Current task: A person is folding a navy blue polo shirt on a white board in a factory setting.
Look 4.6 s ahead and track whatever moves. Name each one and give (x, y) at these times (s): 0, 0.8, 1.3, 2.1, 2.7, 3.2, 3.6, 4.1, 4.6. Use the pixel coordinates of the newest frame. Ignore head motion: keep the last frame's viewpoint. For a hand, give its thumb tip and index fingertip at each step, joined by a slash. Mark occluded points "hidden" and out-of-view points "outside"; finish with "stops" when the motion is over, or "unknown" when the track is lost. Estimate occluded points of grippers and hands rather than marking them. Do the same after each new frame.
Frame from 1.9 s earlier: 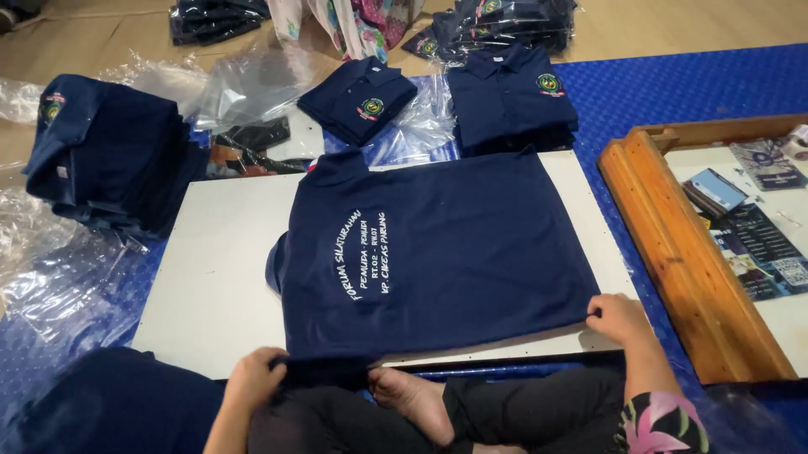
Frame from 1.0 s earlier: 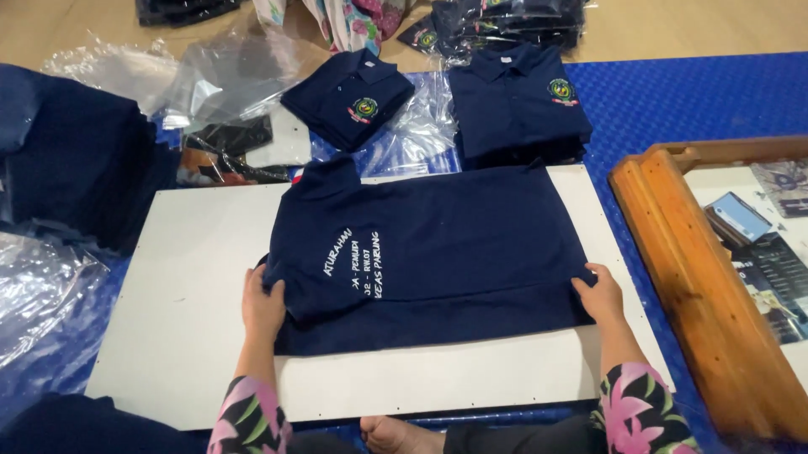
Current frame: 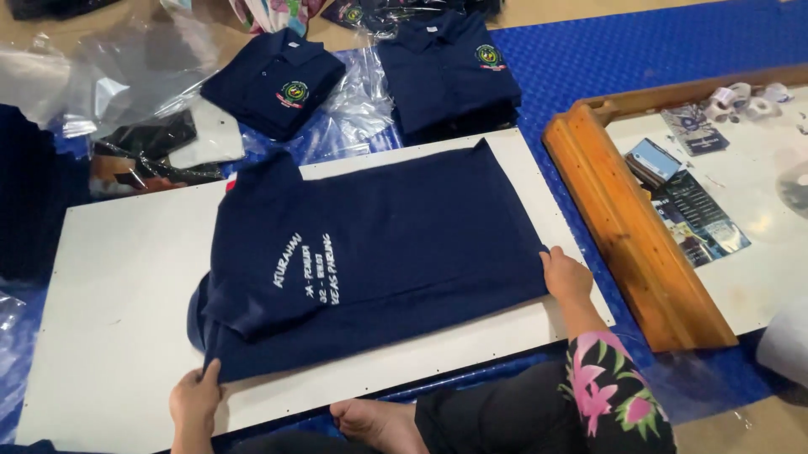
navy blue polo shirt: (372, 259) (397, 280) (390, 282) (381, 291) (376, 291) (383, 289) stops
left hand: (215, 361)/(216, 380) (262, 373)/(263, 370) (246, 382)/(242, 370) (257, 377)/(261, 365) (203, 376)/(241, 370) (240, 375)/(242, 372) (233, 371)/(235, 366) (236, 375)/(222, 360) (232, 379)/(189, 364)
right hand: (543, 254)/(556, 262) (425, 292)/(424, 271) (260, 344)/(258, 336) (258, 376)/(247, 362) (307, 413)/(301, 404) (311, 357)/(323, 357) (318, 353)/(333, 346) (303, 367)/(326, 338) (311, 370)/(329, 330)

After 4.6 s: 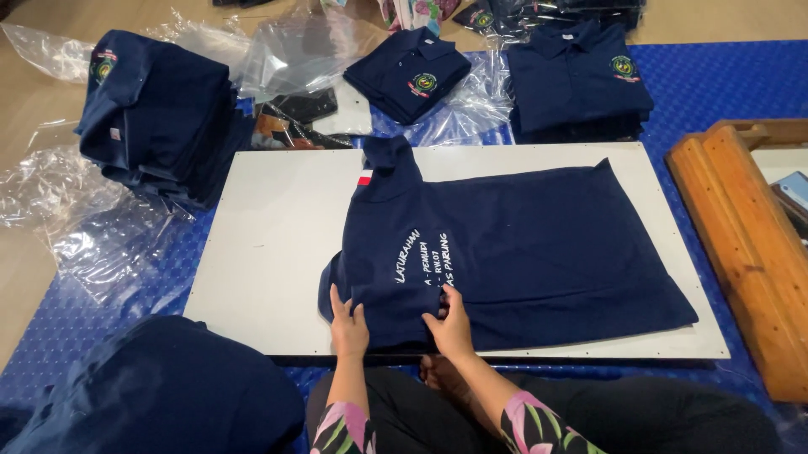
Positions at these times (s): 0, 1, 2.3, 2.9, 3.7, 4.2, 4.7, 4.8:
navy blue polo shirt: (499, 261) (493, 264) (493, 264) (493, 264) (492, 263) (490, 284) stops
left hand: (359, 307)/(330, 284) (413, 326)/(396, 289) (398, 250)/(399, 235) (406, 251)/(382, 218) (370, 205)/(369, 196) (355, 254)/(363, 250) (343, 260)/(352, 259) (341, 265)/(355, 266)
right hand: (425, 315)/(446, 285) (577, 290)/(589, 263) (604, 243)/(615, 222) (587, 218)/(600, 199) (599, 197)/(592, 195) (636, 244)/(628, 234) (648, 270)/(637, 266) (644, 275)/(635, 272)

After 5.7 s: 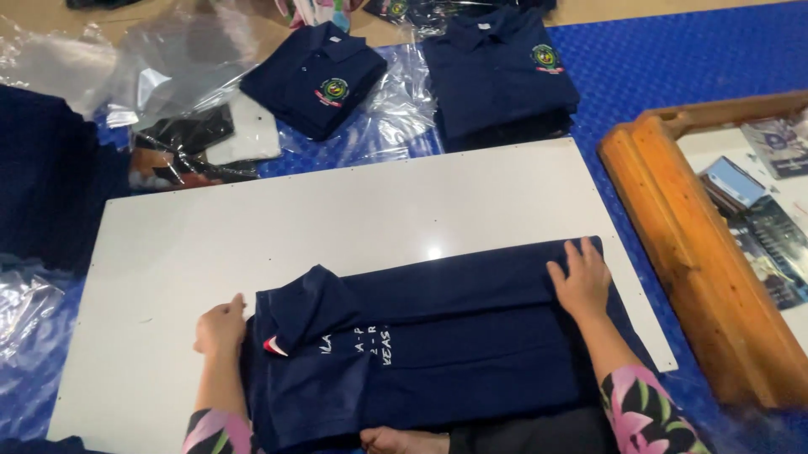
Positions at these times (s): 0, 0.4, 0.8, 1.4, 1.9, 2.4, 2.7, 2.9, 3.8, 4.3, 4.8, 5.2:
navy blue polo shirt: (429, 343) (436, 344) (438, 346) (446, 343) (441, 343) (440, 341) (436, 351) (438, 350) (437, 350) (436, 344) (430, 354) (431, 344)
left hand: (241, 295)/(240, 306) (262, 287)/(253, 293) (285, 307)/(272, 310) (255, 417)/(271, 406) (278, 357)/(270, 367) (282, 364)/(266, 361) (268, 364)/(268, 365) (272, 367)/(263, 368) (268, 366)/(283, 373) (267, 354)/(270, 355) (249, 357)/(245, 352) (316, 360)/(294, 331)
right hand: (551, 264)/(568, 242) (531, 273)/(559, 248) (526, 276)/(553, 245) (388, 373)/(389, 342) (357, 377)/(371, 358) (364, 388)/(375, 357) (349, 411)/(347, 378) (352, 432)/(348, 384) (342, 383)/(347, 387) (329, 349)/(331, 339) (325, 345)/(324, 323) (325, 359)/(323, 322)

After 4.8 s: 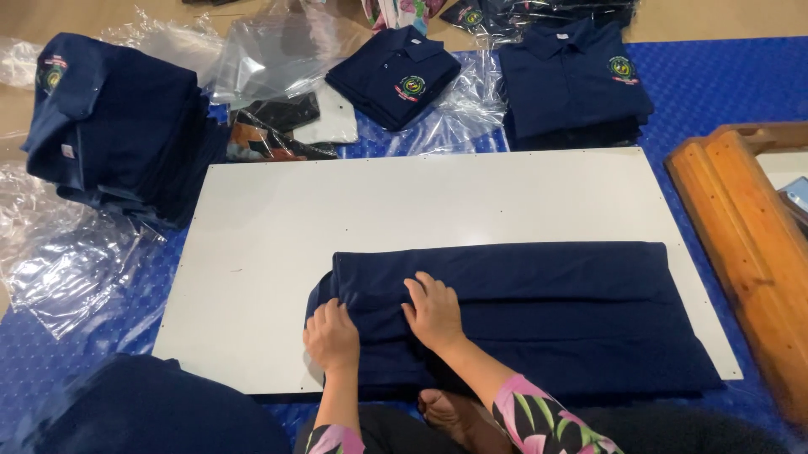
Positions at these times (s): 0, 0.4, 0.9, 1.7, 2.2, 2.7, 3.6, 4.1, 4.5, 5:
navy blue polo shirt: (508, 320) (505, 315) (505, 315) (505, 315) (515, 303) (499, 297) (494, 294) (494, 294) (501, 296) (507, 288)
left hand: (339, 305)/(336, 301) (394, 318)/(375, 291) (388, 314)/(373, 290) (387, 311)/(365, 284) (498, 305)/(496, 283) (499, 288)/(497, 284) (545, 305)/(535, 268) (646, 313)/(625, 268) (684, 314)/(656, 276) (642, 258)/(618, 249)
right hand: (406, 304)/(409, 283) (402, 318)/(402, 285) (567, 281)/(592, 267) (696, 285)/(706, 269) (655, 267)/(661, 270) (644, 258)/(653, 256) (620, 239)/(632, 222) (679, 306)/(694, 289) (679, 308)/(694, 291) (682, 309)/(672, 271)

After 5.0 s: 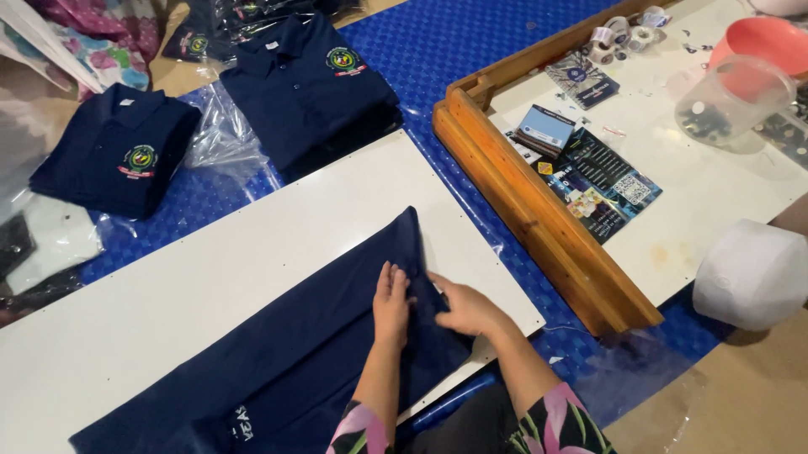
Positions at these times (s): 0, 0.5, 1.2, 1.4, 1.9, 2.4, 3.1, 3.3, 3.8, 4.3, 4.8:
navy blue polo shirt: (290, 366) (283, 381) (274, 389) (272, 390) (266, 389) (263, 400) (240, 421) (236, 421) (242, 414) (236, 408) (253, 397)
left hand: (400, 272)/(388, 264) (373, 304)/(362, 290) (385, 327)/(369, 298) (388, 332)/(369, 299) (384, 328)/(367, 297) (388, 332)/(369, 302) (390, 317)/(366, 290) (373, 305)/(366, 282) (259, 351)/(257, 326) outside outside
right hand: (439, 319)/(428, 274) (403, 325)/(396, 310) (391, 314)/(380, 286) (367, 292)/(363, 264) (372, 315)/(365, 275) (407, 363)/(411, 302) (400, 385)/(399, 381) (378, 424)/(381, 412) outside/(306, 447) outside/(290, 434) (335, 417)/(343, 400)

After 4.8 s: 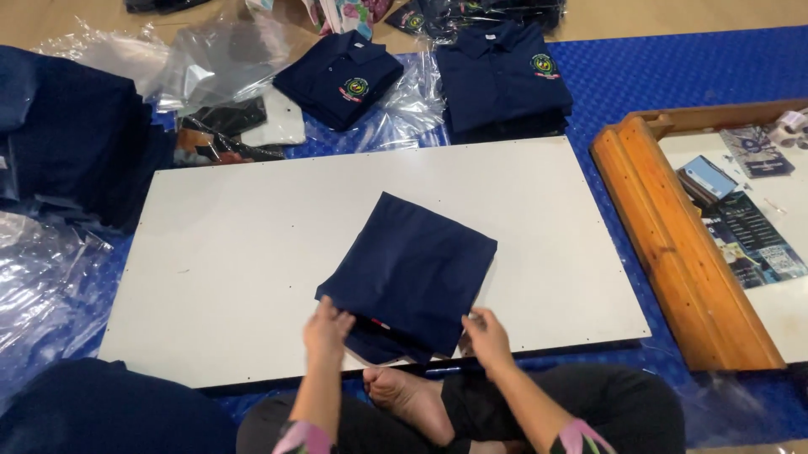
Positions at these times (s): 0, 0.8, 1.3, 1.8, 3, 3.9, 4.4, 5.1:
navy blue polo shirt: (407, 277) (393, 280) (395, 282) (397, 285) (416, 311) (408, 290) (407, 296) (404, 303)
left hand: (325, 299)/(332, 305) (300, 290)/(300, 288) (314, 280)/(299, 283) (326, 291)/(314, 294) (318, 316)/(315, 296) (343, 331)/(338, 335) (334, 344)/(339, 351) (341, 259)/(340, 265)
right hand: (464, 317)/(468, 312) (417, 362)/(432, 371) (431, 343)/(433, 356) (438, 335)/(435, 334) (505, 308)/(500, 300) (481, 321)/(480, 325) (473, 328)/(480, 338) (448, 242)/(452, 249)

